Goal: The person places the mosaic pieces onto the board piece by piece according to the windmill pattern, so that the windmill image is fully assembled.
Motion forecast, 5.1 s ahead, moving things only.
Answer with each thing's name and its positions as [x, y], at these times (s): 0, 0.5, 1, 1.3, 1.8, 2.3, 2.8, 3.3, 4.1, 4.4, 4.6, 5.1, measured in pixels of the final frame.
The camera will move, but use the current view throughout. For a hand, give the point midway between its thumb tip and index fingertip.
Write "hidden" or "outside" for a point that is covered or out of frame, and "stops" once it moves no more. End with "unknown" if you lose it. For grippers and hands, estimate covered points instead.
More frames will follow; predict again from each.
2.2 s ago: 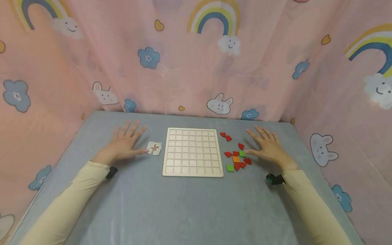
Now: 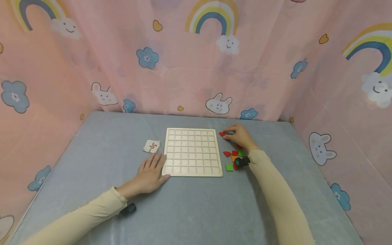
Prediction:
red quarter-circle mosaic piece: [222, 134] [222, 134] [222, 133] [221, 132] [212, 133] [200, 136] [194, 137] stops
right hand: [229, 134] [229, 134] [229, 134] [227, 133] [218, 134] [206, 139] [199, 139] [198, 141] [198, 138] stops

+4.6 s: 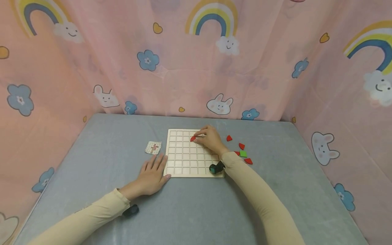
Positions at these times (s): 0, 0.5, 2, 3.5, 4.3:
right hand: [199, 138] [199, 138] [200, 138] [228, 133] [235, 138]

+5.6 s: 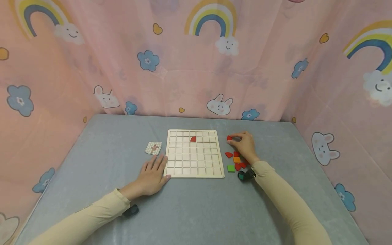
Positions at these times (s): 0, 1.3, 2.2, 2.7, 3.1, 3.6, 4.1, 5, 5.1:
red quarter-circle mosaic piece: [230, 138] [220, 139] [205, 141] [198, 142] [195, 144] stops
right hand: [235, 138] [225, 140] [210, 141] [204, 142] [201, 143] stops

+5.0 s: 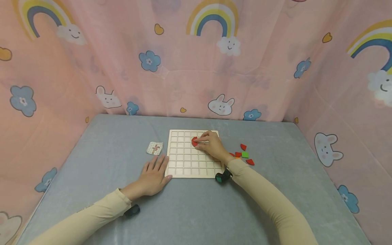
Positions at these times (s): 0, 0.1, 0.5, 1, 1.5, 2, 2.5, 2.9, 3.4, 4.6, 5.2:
right hand: [201, 143] [201, 143] [201, 143] [201, 143] [201, 143] [201, 143] [201, 144] [204, 142] [219, 138] [236, 155] [236, 156]

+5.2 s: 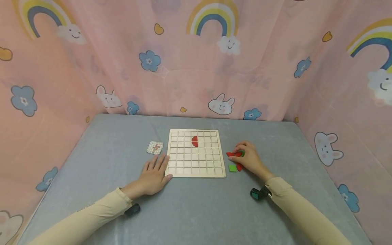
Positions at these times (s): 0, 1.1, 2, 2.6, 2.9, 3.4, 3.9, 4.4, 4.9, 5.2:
red quarter-circle mosaic piece: [230, 154] [229, 152] [220, 147] [210, 144] [203, 144] stops
right hand: [236, 156] [236, 152] [227, 146] [216, 143] [210, 142] stops

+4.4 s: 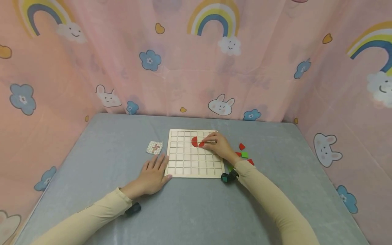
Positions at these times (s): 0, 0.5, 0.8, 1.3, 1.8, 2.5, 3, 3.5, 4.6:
right hand: [208, 144] [208, 144] [208, 143] [208, 144] [208, 143] [210, 141] [226, 139] [247, 148] [250, 165]

